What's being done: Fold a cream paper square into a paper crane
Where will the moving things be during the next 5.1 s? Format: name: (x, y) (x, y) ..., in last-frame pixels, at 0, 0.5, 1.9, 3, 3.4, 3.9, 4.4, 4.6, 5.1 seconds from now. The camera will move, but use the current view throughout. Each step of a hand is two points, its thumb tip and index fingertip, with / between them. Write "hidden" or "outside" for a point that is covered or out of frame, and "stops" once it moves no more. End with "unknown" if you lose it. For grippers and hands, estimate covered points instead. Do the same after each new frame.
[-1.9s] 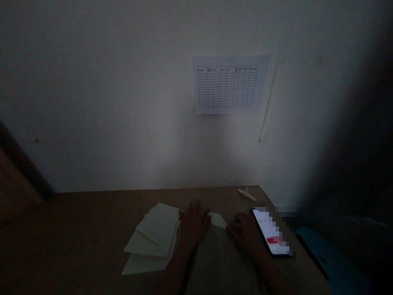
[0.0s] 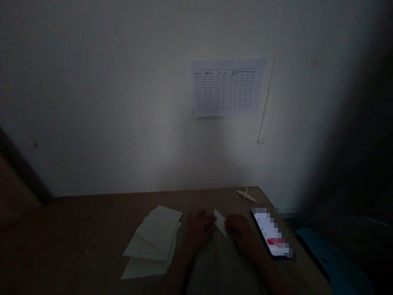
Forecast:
left hand: (214, 228)/(217, 220) (213, 232)/(218, 224) (214, 236)/(217, 222) (218, 246)/(218, 224) (216, 239)/(217, 220) (218, 244)/(217, 220) (219, 242)/(219, 236) (219, 242)/(219, 239) (216, 231)/(221, 223)
right hand: (232, 230)/(225, 228) (228, 234)/(221, 225) (227, 231)/(225, 234) (228, 239)/(224, 241) (227, 238)/(225, 240) (226, 237)/(224, 240) (227, 238)/(224, 241) (226, 239)/(223, 241) (225, 237)/(223, 229)

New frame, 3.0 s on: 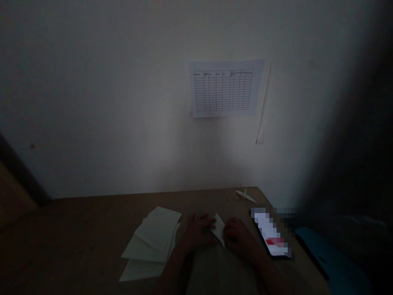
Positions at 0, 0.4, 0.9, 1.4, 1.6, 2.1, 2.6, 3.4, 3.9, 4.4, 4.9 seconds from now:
left hand: (217, 247)/(217, 225) (216, 240)/(216, 221) (217, 245)/(216, 221) (218, 243)/(218, 237) (218, 242)/(219, 240) (215, 232)/(220, 223) (220, 241)/(219, 226) (215, 230)/(217, 220) (215, 228)/(220, 217) (215, 218)/(215, 211) (214, 217)/(214, 211)
right hand: (227, 240)/(223, 242) (227, 239)/(224, 241) (225, 237)/(224, 241) (226, 239)/(223, 241) (225, 240)/(223, 242) (224, 238)/(223, 230) (228, 236)/(223, 232) (226, 229)/(222, 226) (227, 228)/(220, 223) (223, 214)/(220, 213) (222, 217)/(222, 217)

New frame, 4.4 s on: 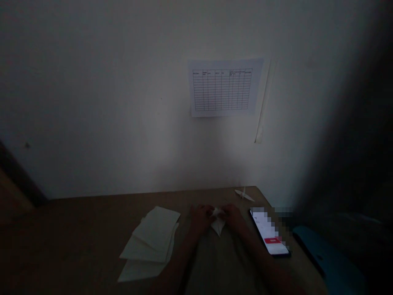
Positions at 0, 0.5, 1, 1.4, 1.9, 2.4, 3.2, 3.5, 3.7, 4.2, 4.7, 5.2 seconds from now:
left hand: (213, 217)/(214, 210) (213, 216)/(213, 210) (212, 216)/(212, 212) (210, 218)/(212, 210) (213, 215)/(212, 212) (210, 218)/(212, 211) (210, 220)/(211, 211) (213, 224)/(211, 211) (214, 224)/(211, 211) (215, 224)/(212, 211) (217, 235)/(212, 211) (217, 233)/(211, 209)
right hand: (221, 214)/(219, 213) (221, 216)/(221, 216) (220, 215)/(222, 214) (223, 216)/(222, 213) (220, 215)/(222, 215) (223, 216)/(221, 212) (225, 218)/(220, 211) (223, 218)/(221, 212) (223, 219)/(220, 213) (221, 222)/(219, 217) (220, 219)/(219, 217) (220, 217)/(220, 217)

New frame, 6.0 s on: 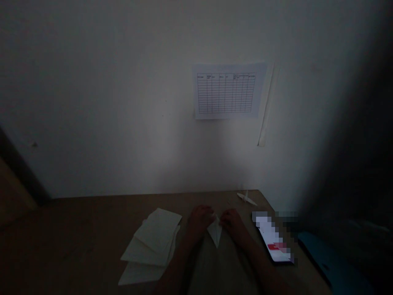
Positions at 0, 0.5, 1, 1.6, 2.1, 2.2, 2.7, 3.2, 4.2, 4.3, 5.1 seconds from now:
left hand: (213, 216)/(213, 212) (211, 213)/(212, 210) (214, 217)/(214, 215) (215, 219)/(214, 217) (213, 216)/(214, 214) (213, 216)/(213, 214) (212, 213)/(212, 211) (210, 211)/(210, 210) (212, 228)/(212, 223) (212, 228)/(212, 222) (215, 229)/(213, 225)

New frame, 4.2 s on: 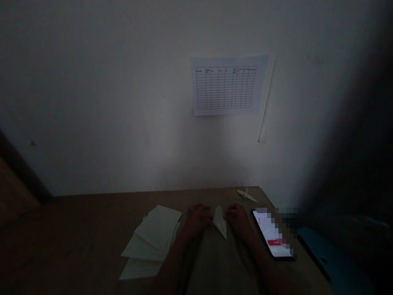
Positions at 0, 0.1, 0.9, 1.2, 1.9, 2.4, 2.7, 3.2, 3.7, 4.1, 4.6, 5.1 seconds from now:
left hand: (212, 225)/(212, 219) (213, 224)/(212, 218) (215, 225)/(213, 221) (213, 225)/(212, 223) (209, 222)/(210, 220) (209, 219)/(208, 218) (208, 219)/(209, 212) (216, 223)/(220, 214) (216, 219)/(219, 210) (216, 214)/(218, 206) (215, 209)/(217, 202) (214, 209)/(216, 200)
right hand: (226, 216)/(225, 216) (226, 217)/(225, 217) (223, 221)/(222, 220) (223, 221)/(221, 220) (223, 220)/(223, 217) (218, 228)/(218, 224) (218, 227)/(219, 222) (221, 222)/(219, 221) unknown

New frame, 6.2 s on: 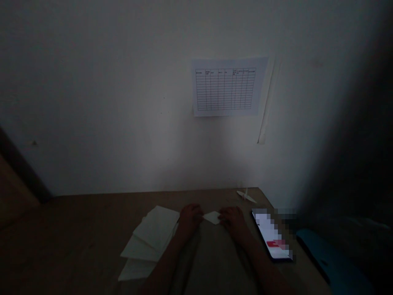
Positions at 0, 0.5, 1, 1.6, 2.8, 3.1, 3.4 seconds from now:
left hand: (200, 219)/(202, 214) (199, 218)/(204, 217) (198, 217)/(201, 216) (214, 224)/(215, 211) (212, 221)/(214, 208) (214, 221)/(212, 209) (207, 219)/(205, 207)

